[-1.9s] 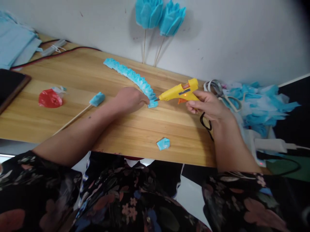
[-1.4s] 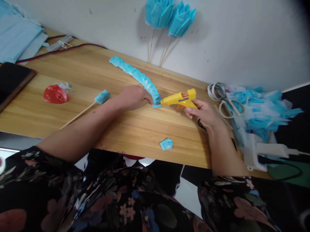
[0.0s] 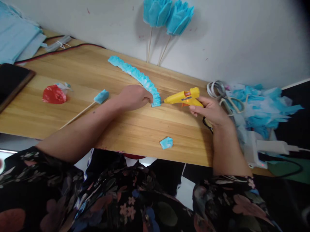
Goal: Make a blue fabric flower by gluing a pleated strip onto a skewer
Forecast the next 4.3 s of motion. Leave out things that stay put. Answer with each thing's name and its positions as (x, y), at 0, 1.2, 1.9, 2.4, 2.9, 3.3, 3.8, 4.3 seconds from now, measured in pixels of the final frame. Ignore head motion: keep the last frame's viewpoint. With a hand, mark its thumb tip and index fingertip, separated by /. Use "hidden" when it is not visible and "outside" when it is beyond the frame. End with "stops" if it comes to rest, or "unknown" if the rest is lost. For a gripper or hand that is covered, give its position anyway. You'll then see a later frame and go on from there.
right hand: (187, 107)/(189, 106) (182, 109)/(183, 105) (181, 110)/(181, 106) (185, 108)/(186, 105) (187, 108)/(187, 107) (185, 108)/(185, 106) (180, 110)/(182, 106) (180, 110)/(180, 106)

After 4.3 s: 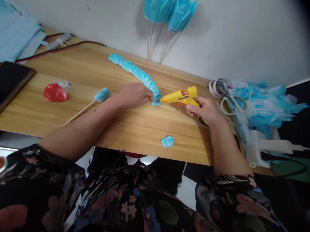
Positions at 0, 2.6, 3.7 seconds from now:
yellow hot glue gun: (183, 96) (195, 94) (182, 98)
right hand: (181, 108)/(181, 104) (188, 103)/(189, 109) (178, 106)/(179, 113)

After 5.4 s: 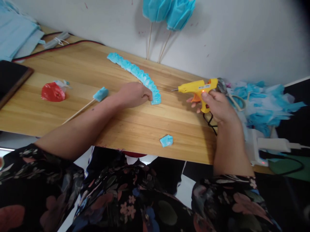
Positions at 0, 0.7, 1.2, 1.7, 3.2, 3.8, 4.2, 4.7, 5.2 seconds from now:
yellow hot glue gun: (200, 88) (188, 93) stops
small folded blue fabric petal: (167, 140) (167, 140) (167, 141) (167, 141) (160, 107) (159, 104) (161, 105) (157, 104) (157, 104)
left hand: (145, 96)/(150, 100) (146, 95)/(149, 98) (146, 94)/(149, 98) (145, 96)/(151, 100) (146, 95)/(152, 100) (146, 96)/(152, 102) (145, 96)/(152, 102) (146, 96)/(151, 101) (151, 99)/(150, 101)
right hand: (196, 92)/(192, 100) (173, 120)/(172, 122) (167, 135)/(170, 137) (168, 134)/(169, 135) (165, 104)/(166, 107) (163, 100)/(164, 102) (167, 101)/(168, 103) (162, 100)/(162, 103) (163, 101)/(161, 103)

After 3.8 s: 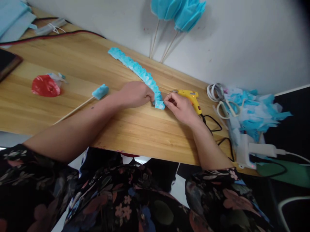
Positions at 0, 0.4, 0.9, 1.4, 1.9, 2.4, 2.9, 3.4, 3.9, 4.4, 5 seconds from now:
right hand: (165, 102)/(166, 104) (168, 103)/(169, 105) (164, 102)/(163, 104) (164, 103)/(162, 104) (170, 100)/(164, 98) (166, 104)/(156, 96) (166, 104)/(155, 96) (169, 101)/(161, 90) (165, 104)/(156, 97) (168, 102)/(160, 94) (168, 102)/(159, 94)

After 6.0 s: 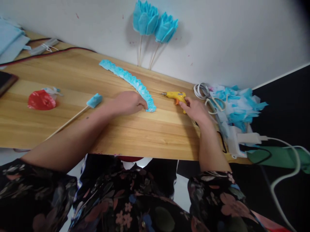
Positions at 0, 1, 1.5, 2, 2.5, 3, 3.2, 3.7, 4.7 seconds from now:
yellow hot glue gun: (177, 97) (196, 92) (200, 97) (176, 106) (174, 108) (174, 108) (174, 108) (174, 108) (179, 108)
right hand: (179, 102)/(182, 102) (190, 101)/(188, 99) (197, 101)/(189, 103) (172, 110)/(170, 115) (170, 114)/(174, 122) (170, 113)/(175, 122) (170, 113)/(176, 123) (170, 115)/(177, 122) (175, 115)/(182, 121)

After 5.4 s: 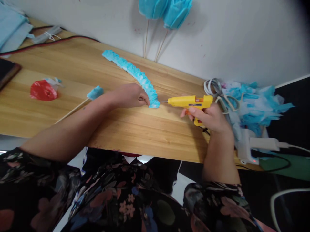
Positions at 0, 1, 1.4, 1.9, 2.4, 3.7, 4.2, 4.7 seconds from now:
yellow hot glue gun: (193, 102) (195, 97) (183, 105) (177, 109) (177, 109) (203, 99) (194, 96) (189, 96)
right hand: (186, 109)/(183, 114) (192, 101)/(182, 106) (178, 112)/(179, 120) (171, 115)/(166, 108) (171, 115)/(166, 105) (199, 103)/(189, 107) (199, 87)/(192, 95) (195, 94)/(202, 88)

